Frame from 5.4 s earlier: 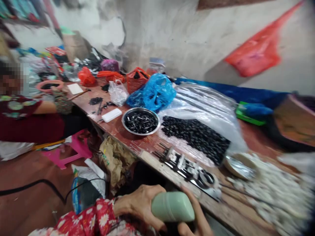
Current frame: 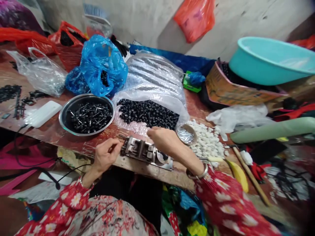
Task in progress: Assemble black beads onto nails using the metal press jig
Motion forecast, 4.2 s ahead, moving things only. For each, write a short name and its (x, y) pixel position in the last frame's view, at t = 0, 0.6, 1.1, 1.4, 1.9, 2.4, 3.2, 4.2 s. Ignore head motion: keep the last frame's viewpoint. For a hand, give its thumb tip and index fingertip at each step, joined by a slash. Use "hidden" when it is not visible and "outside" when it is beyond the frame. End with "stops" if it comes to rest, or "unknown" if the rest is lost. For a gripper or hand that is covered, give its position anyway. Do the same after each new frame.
black bead: hidden hidden (127, 122) (129, 128) (131, 136) (134, 143) (136, 147) (134, 147)
black bead: hidden hidden (148, 126) (151, 130) (146, 132) (152, 134) (146, 150) (147, 152)
left hand: (120, 145)/(121, 147) (129, 122)/(129, 120) (127, 124)/(129, 123) (130, 131)/(132, 127) (131, 139)/(134, 136) (130, 145)/(135, 144) (132, 150)/(138, 148) (133, 150)/(134, 148)

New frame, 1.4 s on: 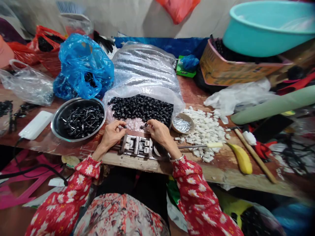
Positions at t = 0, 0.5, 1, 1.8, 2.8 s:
black bead: (123, 127) (125, 135) (129, 141) (132, 145) (131, 145)
black bead: (146, 125) (142, 128) (147, 130) (143, 146) (144, 148)
left hand: (125, 129)/(126, 126) (126, 138)/(128, 134) (125, 144)/(131, 142) (128, 149)/(134, 145) (129, 149)/(131, 146)
right hand: (150, 127)/(147, 125) (144, 128)/(141, 129) (147, 132)/(144, 131) (145, 149)/(143, 150) (146, 150)/(144, 149)

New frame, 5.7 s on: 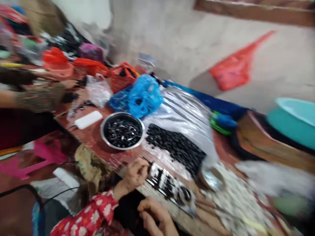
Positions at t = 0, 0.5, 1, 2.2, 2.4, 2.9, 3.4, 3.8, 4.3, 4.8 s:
black bead: hidden (154, 144) (155, 144) (162, 168) stops
black bead: hidden (182, 161) (181, 160) (177, 178) (176, 178) (176, 178) (175, 177) (175, 180) stops
small steel nail: hidden hidden hidden hidden hidden hidden hidden hidden (216, 169) (199, 181)
left hand: (146, 169)/(151, 169) (153, 146)/(154, 146) (156, 146)/(157, 146) (161, 168)/(165, 168) (161, 168)/(165, 168) (161, 167)/(165, 168) (161, 167)/(163, 168) (161, 166)/(163, 166) stops

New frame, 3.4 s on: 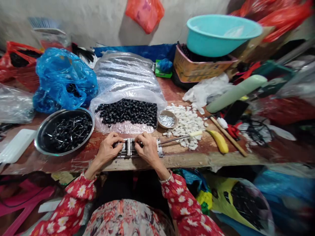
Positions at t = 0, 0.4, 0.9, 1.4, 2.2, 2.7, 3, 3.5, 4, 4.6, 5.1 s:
metal press lever with cream handle: (178, 138) (178, 138) (178, 138) (178, 138) (178, 138) (178, 138) (177, 140) (174, 172) (166, 175) (165, 178) (157, 180)
small steel nail: hidden hidden (165, 113) (151, 133) (130, 144) (129, 146) (129, 146) hidden hidden hidden hidden
left hand: (122, 143)/(125, 142) (121, 142)/(125, 141) (121, 142)/(124, 140) (121, 143)/(122, 140) (120, 143)/(123, 141) (120, 144)/(122, 141) (124, 148)/(126, 142) (128, 147)/(128, 144) (126, 148)/(126, 142) (127, 153)/(124, 139) (127, 154)/(124, 138)
right hand: (137, 142)/(135, 143) (158, 127)/(155, 127) (168, 119)/(165, 120) (153, 129)/(153, 133) (131, 146)/(132, 148) (149, 141)/(144, 140) (183, 138)/(183, 134) (182, 179)/(187, 188) (171, 186)/(167, 194) (168, 187)/(167, 198) (157, 193)/(154, 204)

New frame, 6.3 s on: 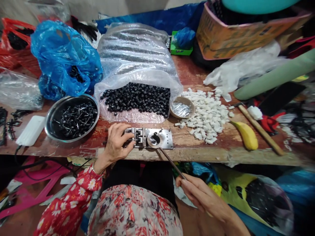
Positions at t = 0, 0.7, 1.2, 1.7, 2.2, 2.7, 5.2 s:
metal press lever with cream handle: (175, 167) (175, 167) (176, 168) (176, 169) (171, 170) (169, 170) (189, 150)
left hand: (133, 141)/(133, 137) (139, 140)/(138, 139) (138, 140)/(139, 140) (138, 140)/(139, 138) (126, 141)/(127, 136) (126, 141)/(127, 137) unknown
right hand: (180, 179)/(178, 188) (180, 178)/(176, 188) (179, 178)/(175, 186) (180, 179)/(176, 186) (175, 181)/(171, 188) (172, 183)/(170, 191) (195, 151)/(198, 155)

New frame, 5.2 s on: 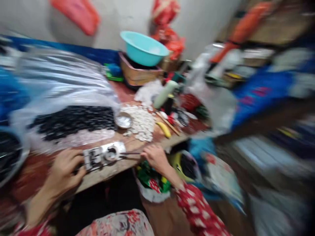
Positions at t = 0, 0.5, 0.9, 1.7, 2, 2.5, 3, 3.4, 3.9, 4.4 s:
metal press lever with cream handle: (137, 153) (136, 138) (133, 137) stops
black bead: hidden hidden hidden hidden (58, 144) (66, 157) (71, 162) (74, 164) (78, 165) (79, 165)
black bead: hidden hidden hidden hidden hidden hidden (96, 133) (99, 137) (95, 158) (95, 160)
right hand: (141, 153)/(145, 155) (134, 142)/(129, 138) (125, 148)/(122, 146) (95, 131)/(92, 131) (98, 131)/(96, 133) (96, 132)/(95, 132) (99, 134)/(96, 133) (100, 137)/(97, 138) (100, 160)/(94, 164) (98, 164)/(92, 165)

